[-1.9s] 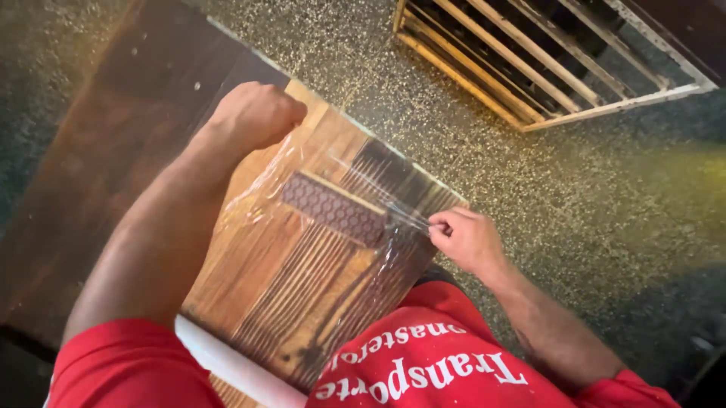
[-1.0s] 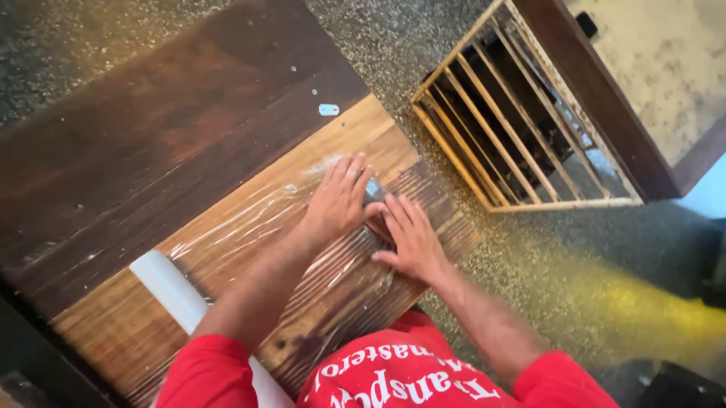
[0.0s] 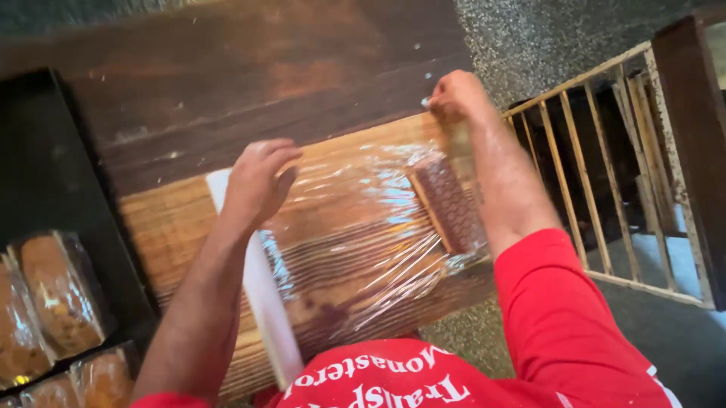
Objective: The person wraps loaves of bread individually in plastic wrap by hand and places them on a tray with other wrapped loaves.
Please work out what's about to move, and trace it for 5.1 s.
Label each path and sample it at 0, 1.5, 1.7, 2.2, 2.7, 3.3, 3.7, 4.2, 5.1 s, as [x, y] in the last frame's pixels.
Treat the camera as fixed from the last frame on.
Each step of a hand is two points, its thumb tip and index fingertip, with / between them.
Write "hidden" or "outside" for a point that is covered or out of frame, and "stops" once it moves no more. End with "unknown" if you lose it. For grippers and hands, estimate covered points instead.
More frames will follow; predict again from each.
bread loaf in patterned paper mold: [446, 205] [446, 205] [446, 205] [446, 205] [446, 205] [446, 205] [446, 205] [446, 205] [447, 181]
roll of plastic wrap: [256, 278] [256, 278] [256, 278] [256, 278] [252, 263] [322, 244] [257, 263] [254, 291] [254, 291]
small razor blade: [428, 102] [354, 173] [344, 146] [412, 146] [480, 145] [437, 117] stops
left hand: [295, 169]/[300, 155] [329, 164]/[362, 147] [327, 160]/[355, 148] [330, 159]/[363, 141] [273, 243]/[233, 217] [337, 232]/[294, 200] [288, 264]/[235, 240] [327, 213]/[304, 202] [490, 219]/[486, 216]
right hand: [433, 107]/[436, 107] [360, 175]/[361, 170] [353, 153]/[353, 145] [426, 354]/[427, 350] [476, 146]/[481, 143] [357, 214]/[359, 184] [361, 210]/[362, 178] [348, 160]/[351, 148] [404, 115]/[395, 105]

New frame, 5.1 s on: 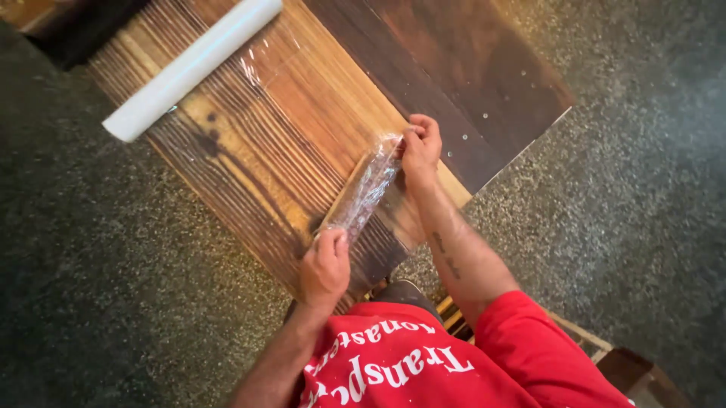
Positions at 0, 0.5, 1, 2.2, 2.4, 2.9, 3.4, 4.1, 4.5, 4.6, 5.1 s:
bread loaf in patterned paper mold: [363, 193] [357, 188] [350, 188] [339, 199] [332, 206] [367, 187] [370, 189] [337, 201] [328, 219] [349, 213] [351, 183]
left hand: [341, 239]/[343, 234] [350, 231]/[339, 226] [330, 217]/[328, 221] [308, 233]/[299, 216] [269, 258]/[263, 261] [369, 201]/[379, 155] [371, 209]/[382, 165] [329, 237]/[321, 183] [341, 225]/[337, 182] [354, 253]/[338, 187] [334, 212]/[354, 170]
right hand: [406, 130]/[411, 120] [408, 130]/[423, 120] [422, 174]/[415, 161] [351, 230]/[331, 185] [349, 227]/[330, 186] [410, 163]/[407, 174] [381, 157]/[386, 164] [323, 201]/[366, 156] [369, 196]/[374, 196] [386, 191]/[380, 199] [386, 137]/[384, 143]

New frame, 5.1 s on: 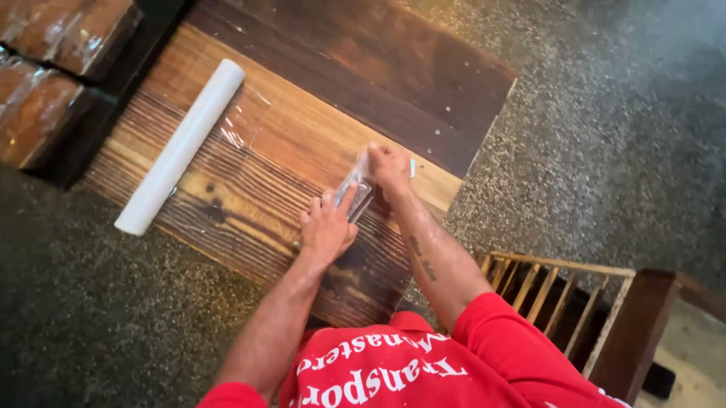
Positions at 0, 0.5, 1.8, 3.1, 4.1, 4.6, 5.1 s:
bread loaf in patterned paper mold: [353, 198] [310, 206] outside hidden hidden hidden hidden
left hand: [347, 228]/[353, 184] [345, 228]/[334, 171] outside [191, 237]/[206, 246] [200, 246]/[203, 250] [174, 248]/[179, 256] [156, 297]/[174, 299]
right hand: [369, 148]/[369, 154] [341, 225]/[330, 226] outside [192, 243]/[200, 245] [221, 161]/[205, 183] [275, 110]/[278, 111] [275, 51]/[270, 75]

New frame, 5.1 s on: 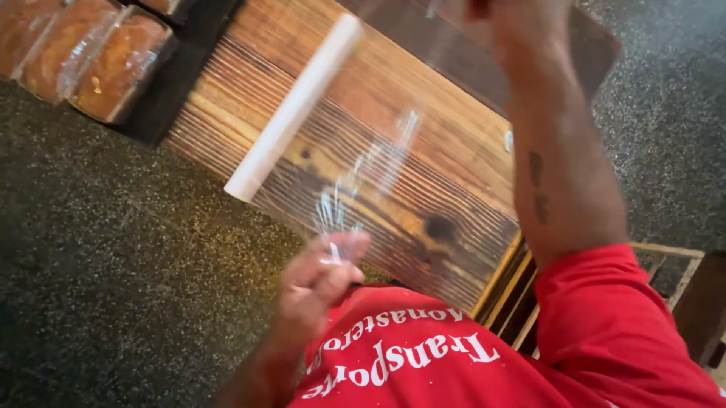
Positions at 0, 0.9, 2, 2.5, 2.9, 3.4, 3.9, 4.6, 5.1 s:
bread loaf in patterned paper mold: hidden hidden hidden hidden hidden outside outside [214, 147] [486, 192]
left hand: [346, 272]/[362, 274] [452, 223]/[463, 203] [405, 268]/[425, 241] [421, 320]/[443, 293] [250, 224]/[262, 206] [18, 36]/[36, 26] outside [173, 155]/[233, 125] [308, 139]/[326, 133]
right hand: [472, 2]/[463, 30] [576, 147]/[584, 151] [549, 143]/[539, 142] [528, 153]/[562, 152] [371, 166]/[384, 158] [350, 90]/[378, 99] [236, 128]/[252, 143] [179, 161]/[236, 163] [459, 210]/[488, 225]

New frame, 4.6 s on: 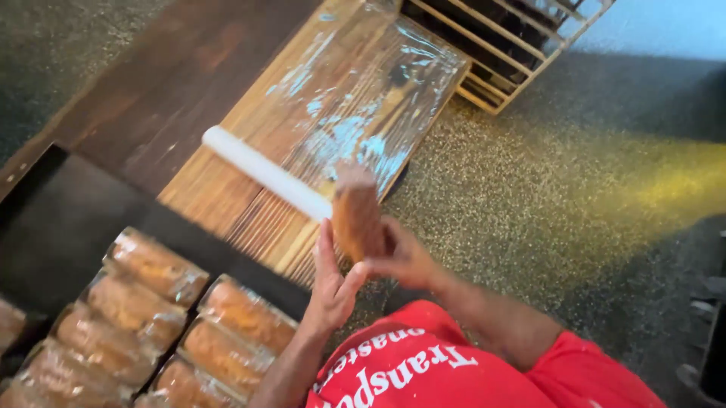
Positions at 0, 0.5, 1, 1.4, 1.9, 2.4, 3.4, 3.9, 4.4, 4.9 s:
bread loaf in patterned paper mold: [358, 215] [383, 41] [386, 55] stops
small razor blade: [327, 17] [327, 17] [327, 17] [327, 17] [327, 17] [327, 17] [334, 14] [320, 48] [292, 78] hidden
left hand: [355, 271]/[326, 228] [335, 178]/[328, 168] [362, 106]/[357, 99] [463, 40]/[466, 30] [361, 54]/[362, 52] [323, 28]/[322, 27] [328, 69]/[310, 63] [292, 103]/[291, 94] [285, 82]/[301, 72] [283, 82]/[299, 65]
right hand: [361, 264]/[360, 227] [396, 67]/[409, 45] [448, 67]/[452, 69] [453, 76]/[457, 81] [456, 77]/[460, 80] [437, 101]/[438, 101] [336, 28]/[343, 28] [319, 55]/[319, 55] [302, 83]/[303, 83] [479, 203]/[480, 207]

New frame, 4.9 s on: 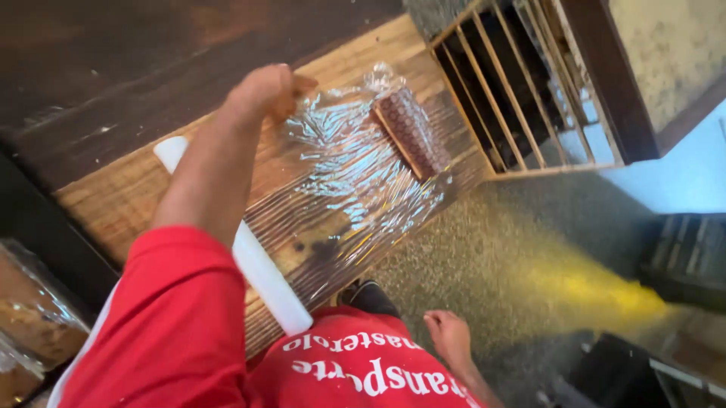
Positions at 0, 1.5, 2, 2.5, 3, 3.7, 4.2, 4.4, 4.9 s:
bread loaf in patterned paper mold: [410, 134] [410, 134] [410, 134] [410, 134] [427, 126] [429, 129] [416, 116] [415, 108] [435, 124]
roll of plastic wrap: [236, 236] [258, 207] [273, 227] stops
left hand: [284, 95]/[313, 80] [286, 197]/[227, 181] [327, 126]/[277, 121] [402, 217]/[397, 220] [473, 173]/[470, 170] [439, 145]/[414, 146] [447, 124]/[410, 105] [444, 127]/[406, 107] [448, 160]/[419, 159]
right hand: [426, 306]/[424, 306] [320, 124]/[323, 113] [304, 102]/[301, 94] [326, 61]/[329, 57] [385, 16]/[378, 11] [473, 127]/[426, 110] [389, 71]/[384, 80] [385, 59]/[391, 64] [494, 142]/[456, 141]

